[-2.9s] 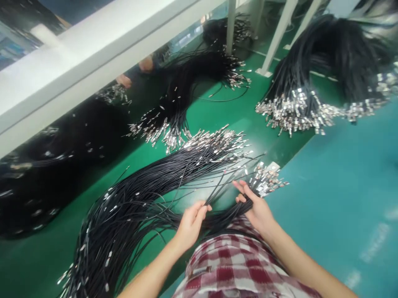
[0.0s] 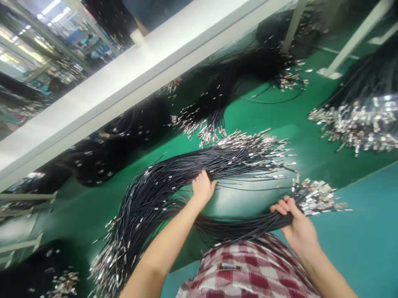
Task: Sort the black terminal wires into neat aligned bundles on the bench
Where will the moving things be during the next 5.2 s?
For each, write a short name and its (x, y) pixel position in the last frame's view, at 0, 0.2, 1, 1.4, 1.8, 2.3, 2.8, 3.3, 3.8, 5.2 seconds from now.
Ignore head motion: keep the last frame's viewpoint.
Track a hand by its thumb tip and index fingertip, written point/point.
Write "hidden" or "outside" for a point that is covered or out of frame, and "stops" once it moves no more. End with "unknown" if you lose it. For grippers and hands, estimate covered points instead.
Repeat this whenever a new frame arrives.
gathered bundle of black terminal wires: (255, 226) (256, 225) (263, 224) (262, 223) (255, 224) (254, 224) (256, 224) (260, 227) (272, 224) (269, 224)
black wire with metal terminals: hidden hidden hidden hidden hidden hidden (226, 166) (232, 199) (253, 215) hidden
left hand: (213, 180)/(207, 173) (210, 160)/(206, 155) (247, 235)/(255, 233) (247, 223)/(249, 229) (199, 163)/(192, 154) (192, 172)/(191, 172) (229, 166)/(227, 170) (237, 197)/(229, 204) (258, 218)/(253, 226) (264, 224)/(264, 236)
right hand: (290, 197)/(287, 201) (289, 196)/(286, 200) (287, 194)/(283, 198) (291, 197)/(284, 196) (286, 195)/(283, 200) (285, 195)/(282, 199) (286, 195)/(283, 199) (292, 197)/(285, 202) (297, 200)/(285, 197) (287, 206)/(283, 206)

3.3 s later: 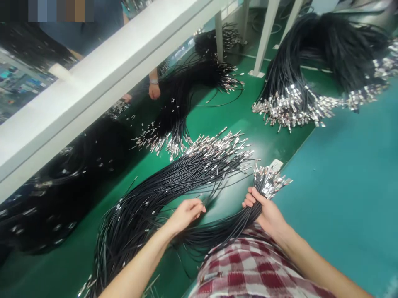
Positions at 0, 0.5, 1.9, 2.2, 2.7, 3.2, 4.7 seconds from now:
gathered bundle of black terminal wires: (235, 224) (241, 218) (241, 218) (231, 222) (230, 219) (238, 218) (239, 226)
black wire with metal terminals: (205, 207) (225, 216) hidden hidden hidden hidden hidden
left hand: (207, 204)/(204, 212) (228, 217)/(229, 226) (238, 220)/(241, 231) (201, 187)/(201, 189) (187, 178)/(189, 180) (230, 214)/(234, 217) (232, 228)/(235, 235)
right hand: (252, 186)/(250, 192) (253, 189)/(246, 189) (248, 197)/(248, 197) (248, 190)/(250, 198) (247, 186)/(247, 193) (251, 192)/(249, 193) (246, 198)/(247, 199)

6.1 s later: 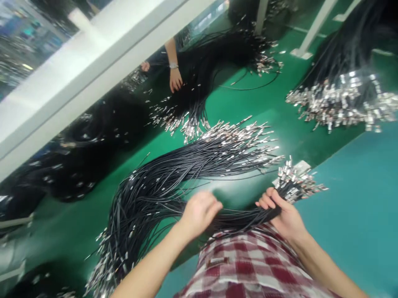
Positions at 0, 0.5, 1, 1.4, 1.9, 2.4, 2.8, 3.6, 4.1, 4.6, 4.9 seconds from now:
gathered bundle of black terminal wires: (246, 219) (239, 217) (244, 220) (244, 218) (259, 216) (262, 217) (243, 213) (257, 207) (258, 216) (251, 243) (253, 226)
black wire with metal terminals: hidden (182, 189) (215, 182) (210, 187) (256, 199) hidden hidden hidden hidden hidden hidden
left hand: (217, 203)/(212, 206) (181, 191)/(183, 196) (225, 175)/(223, 186) (216, 182)/(209, 195) (265, 203)/(256, 218) (266, 206)/(264, 216) (233, 184)/(235, 188) (256, 208)/(256, 217) (247, 211)/(241, 219) (182, 222)/(175, 242) (200, 194)/(199, 189)
right hand: (270, 190)/(269, 196) (267, 186)/(265, 191) (271, 190)/(267, 193) (273, 190)/(268, 193) (274, 191)/(266, 193) (275, 196)/(270, 197) (266, 184)/(265, 188) (261, 181)/(259, 183) (277, 195)/(272, 200) (319, 199)/(318, 211) (287, 197)/(287, 200)

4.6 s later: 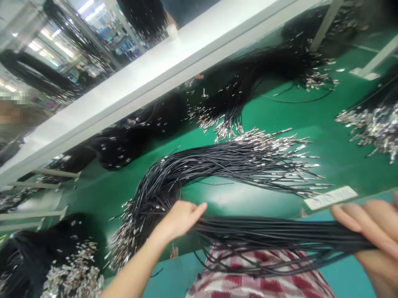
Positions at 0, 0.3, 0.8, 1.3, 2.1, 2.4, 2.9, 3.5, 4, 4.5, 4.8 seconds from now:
gathered bundle of black terminal wires: (286, 236) (280, 231) (279, 232) (279, 227) (283, 222) (317, 227) (302, 229) (306, 221) (306, 221) (308, 222) (296, 225)
black wire with metal terminals: hidden hidden hidden (209, 163) (226, 156) (266, 174) (293, 177) (294, 195) (291, 205) hidden hidden
left hand: (208, 204)/(198, 221) (223, 189)/(223, 185) (222, 179)/(222, 175) (210, 166)/(209, 167) (227, 159)/(220, 167) (277, 178)/(261, 175) (293, 176)/(281, 178) (312, 205)/(299, 210) (292, 207)/(284, 216) (301, 213)/(295, 217) (305, 224)/(299, 221)
right hand: (390, 199)/(380, 220) (330, 210)/(328, 217) (332, 210)/(329, 218) (329, 204)/(325, 210) (338, 198)/(329, 205) (360, 202)/(338, 208) (349, 207)/(334, 213) (340, 204)/(332, 197) (343, 200)/(328, 196) (335, 202)/(329, 196) (325, 207)/(323, 202)

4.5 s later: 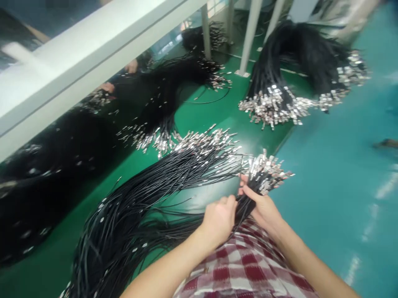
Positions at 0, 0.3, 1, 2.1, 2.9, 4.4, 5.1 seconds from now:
gathered bundle of black terminal wires: (239, 209) (234, 216) (224, 220) (221, 218) (229, 210) (220, 222) (223, 216)
black wire with metal terminals: hidden hidden hidden (197, 177) (223, 184) hidden hidden
left hand: (234, 203)/(234, 207) (238, 212)/(238, 209) (175, 208)/(171, 202) (201, 177)/(199, 181) (225, 188)/(227, 191) (207, 236)/(212, 238) (164, 190)/(167, 188)
right hand: (245, 186)/(244, 180) (242, 192)/(244, 186) (242, 184)/(244, 184) (241, 183)/(241, 181) (239, 181)/(238, 178) (233, 186)/(235, 188) (241, 178)/(243, 179)

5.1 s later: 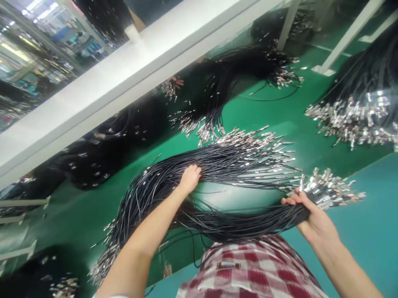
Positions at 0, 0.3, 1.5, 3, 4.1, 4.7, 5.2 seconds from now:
gathered bundle of black terminal wires: (261, 223) (258, 221) (274, 217) (276, 217) (290, 217) (279, 223) (264, 228)
black wire with metal terminals: hidden (198, 174) (267, 200) (247, 203) (278, 208) hidden hidden
left hand: (200, 175)/(202, 173) (198, 175)/(200, 175) (272, 205)/(273, 206) (244, 208)/(248, 207) (277, 219)/(277, 225) (282, 235)/(275, 231) (210, 188)/(207, 184)
right hand: (299, 192)/(298, 193) (300, 189)/(295, 189) (302, 188)/(293, 187) (311, 192)/(303, 191) (310, 192)/(299, 186) (297, 202)/(291, 194) (300, 201)/(303, 205)

